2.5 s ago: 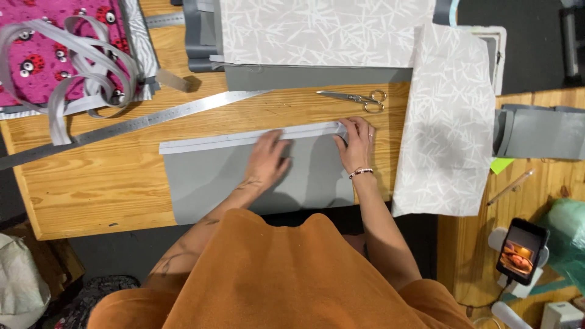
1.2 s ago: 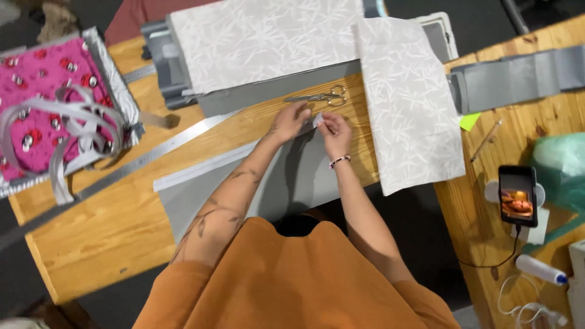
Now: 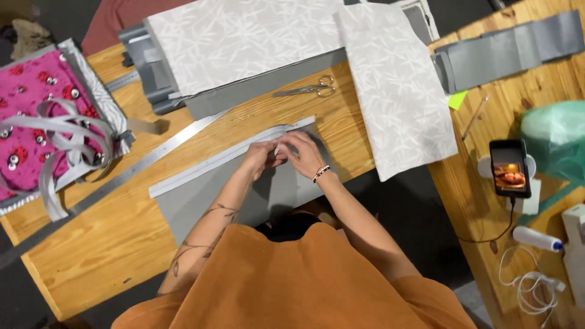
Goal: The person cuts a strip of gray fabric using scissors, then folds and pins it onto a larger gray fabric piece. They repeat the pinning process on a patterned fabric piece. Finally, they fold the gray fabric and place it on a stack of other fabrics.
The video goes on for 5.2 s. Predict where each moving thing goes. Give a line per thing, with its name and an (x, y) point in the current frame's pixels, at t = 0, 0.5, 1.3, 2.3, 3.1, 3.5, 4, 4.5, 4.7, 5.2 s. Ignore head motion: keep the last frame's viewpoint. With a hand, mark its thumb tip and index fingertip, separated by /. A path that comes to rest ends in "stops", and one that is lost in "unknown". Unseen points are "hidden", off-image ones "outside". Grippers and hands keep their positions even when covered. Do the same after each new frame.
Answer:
gray fabric panel with zipper edge: (251, 187) (251, 187) (251, 187) (251, 187) (258, 192) (294, 181) (296, 164) (386, 41) (361, 88) (370, 87)
light gray zipper tape strip: (229, 159) (207, 169) (171, 172) (110, 223) (131, 240) stops
beige bamboo-print fabric piece: (398, 90) (398, 90) (398, 90) (398, 90) (398, 90) (398, 90) (397, 89) (454, 146) (490, 156) (374, 144)
left hand: (278, 141)/(281, 146) (209, 173)/(218, 175) (197, 188)/(192, 191) (108, 219)/(104, 225) (186, 215)/(175, 218) (217, 212)/(220, 207) (248, 174)/(256, 167) outside outside (348, 110)/(327, 103)
right hand: (280, 147)/(279, 142) (280, 151)/(282, 126) (278, 150)/(282, 125) (286, 146)/(286, 125) (317, 145)/(323, 139) (380, 125)/(377, 128) (374, 112)/(376, 107) (488, 169)/(492, 158) (505, 190)/(509, 177) (344, 135)/(354, 113)

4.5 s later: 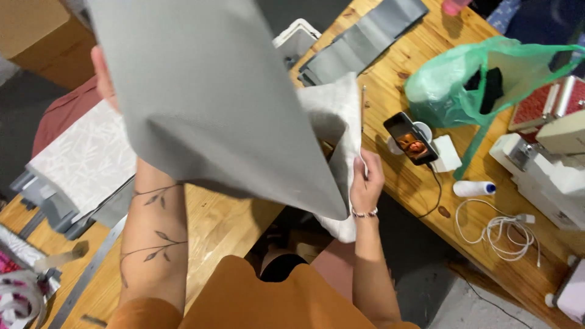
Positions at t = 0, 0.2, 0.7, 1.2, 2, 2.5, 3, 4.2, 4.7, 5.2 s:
gray fabric panel with zipper edge: (219, 96) (232, 137) (275, 120) stops
beige bamboo-print fabric piece: (340, 146) (364, 145) (278, 173) (264, 183) (229, 259) (190, 301) (173, 307) (263, 314) (239, 314) (203, 301)
left hand: (140, 67)/(148, 66) (136, 84)/(144, 83) (225, 162)/(215, 160) (250, 258)/(254, 244) (181, 296)/(189, 288) outside outside/(107, 324) outside outside/(205, 320) outside
right hand: (360, 159)/(357, 149) (370, 177)/(369, 164) (233, 184)/(232, 162) (288, 189)/(306, 182) (239, 280)/(240, 252) (232, 288)/(231, 285) (197, 256)/(196, 255) outside (272, 319)/(285, 308) (265, 243)/(266, 238)

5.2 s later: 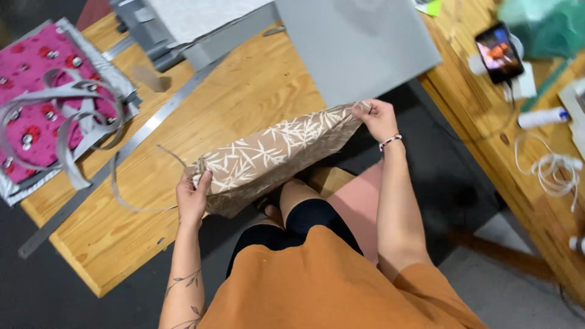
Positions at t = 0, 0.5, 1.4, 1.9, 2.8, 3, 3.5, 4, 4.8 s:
light gray zipper tape strip: (146, 210) (146, 210) (146, 210) (182, 140) (230, 122) (230, 121) (228, 121) (284, 101) (227, 120)
beige bamboo-print fabric piece: (279, 155) (263, 132) (249, 131) (244, 115) stops
left hand: (208, 171)/(204, 166) (185, 156)/(185, 161) (156, 162)/(159, 167) (243, 92)/(245, 89) (265, 75)/(274, 68) (264, 73)/(273, 65) (266, 68)/(273, 58) (274, 46)/(260, 40) (182, 132)/(195, 141)
right hand: (352, 112)/(354, 107) (311, 63)/(316, 59) (277, 55)/(275, 45) (249, 85)/(246, 80) (288, 64)/(284, 50) (287, 62)/(283, 47) (287, 60)/(284, 46) (273, 78)/(270, 72) (288, 58)/(291, 55)

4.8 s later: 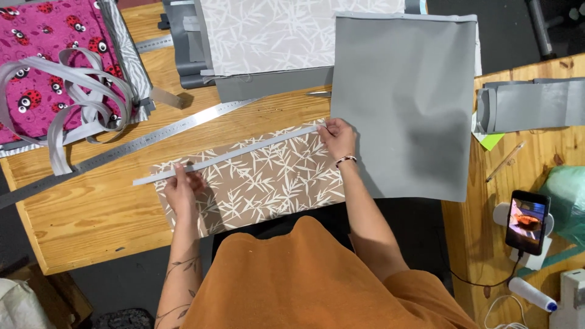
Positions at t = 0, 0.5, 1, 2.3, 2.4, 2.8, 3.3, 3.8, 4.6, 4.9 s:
left hand: (178, 164)/(188, 174) (313, 166)/(307, 141) (314, 163)/(311, 132) (312, 161)/(312, 140) (312, 163)/(317, 133) (309, 159)/(317, 131) (311, 147)/(314, 137) (310, 147)/(313, 138) (309, 147)/(316, 134) (311, 161)/(315, 135)
right hand: (318, 128)/(323, 125) (321, 140)/(316, 129) (321, 140)/(316, 124) (296, 116)/(296, 114) (311, 103)/(310, 101) (326, 119)/(325, 117) (328, 120)/(325, 120) (328, 122)/(324, 121) (324, 122)/(322, 122) (323, 123)/(322, 123)

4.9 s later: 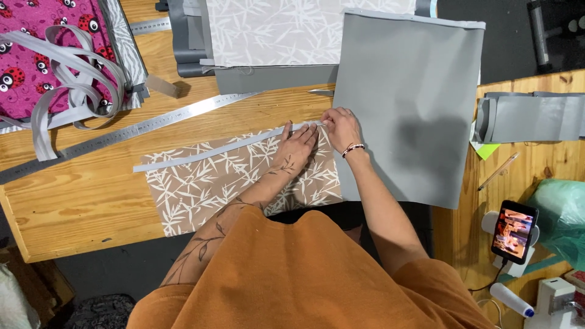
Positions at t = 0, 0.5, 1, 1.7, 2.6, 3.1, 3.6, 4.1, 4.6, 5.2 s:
left hand: (310, 159)/(316, 133) (316, 156)/(315, 131) (322, 158)/(315, 132) (272, 142)/(269, 129) (273, 139)/(274, 130) (268, 133)/(269, 131) (264, 134)/(265, 130) (263, 134)/(265, 132) stops
right hand: (325, 121)/(324, 121) (322, 121)/(321, 122) (320, 123)/(321, 118) (293, 115)/(291, 108) (317, 116)/(318, 112) (316, 118)/(317, 118) (316, 119)/(317, 118) (277, 131)/(278, 130) (273, 133)/(275, 133) (276, 137)/(275, 132)

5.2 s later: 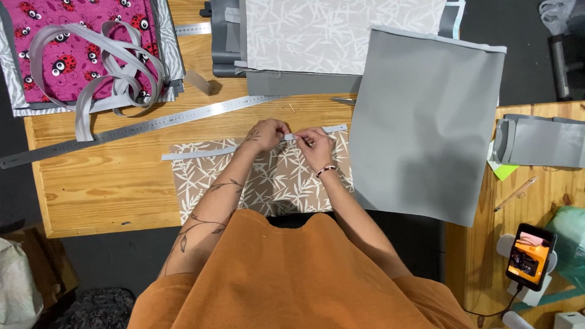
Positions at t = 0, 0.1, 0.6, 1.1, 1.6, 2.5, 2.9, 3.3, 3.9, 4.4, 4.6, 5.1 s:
light gray zipper tape strip: (255, 144) (256, 144) (254, 145) (251, 140) (246, 139) (247, 140) (247, 139) (248, 140) (246, 140) (248, 140) (249, 141) (244, 140)
left hand: (283, 134)/(290, 135) (283, 135)/(290, 136) (280, 141)/(284, 136) (263, 144)/(263, 137) (228, 152)/(226, 139) (235, 142)/(233, 141) (227, 143)/(227, 141) (227, 143)/(227, 140) (225, 144)/(225, 140) (225, 144)/(230, 141) (229, 143)/(235, 141) (196, 158)/(199, 148)
right hand: (296, 139)/(296, 134) (295, 139)/(294, 134) (297, 135)/(297, 127) (300, 122)/(300, 115) (300, 111)/(304, 111) (279, 146)/(276, 147) (278, 144)/(275, 146) (277, 135)/(273, 134) (242, 146)/(240, 142) (239, 143)/(238, 141) (238, 142)/(236, 139) (276, 116)/(287, 109)

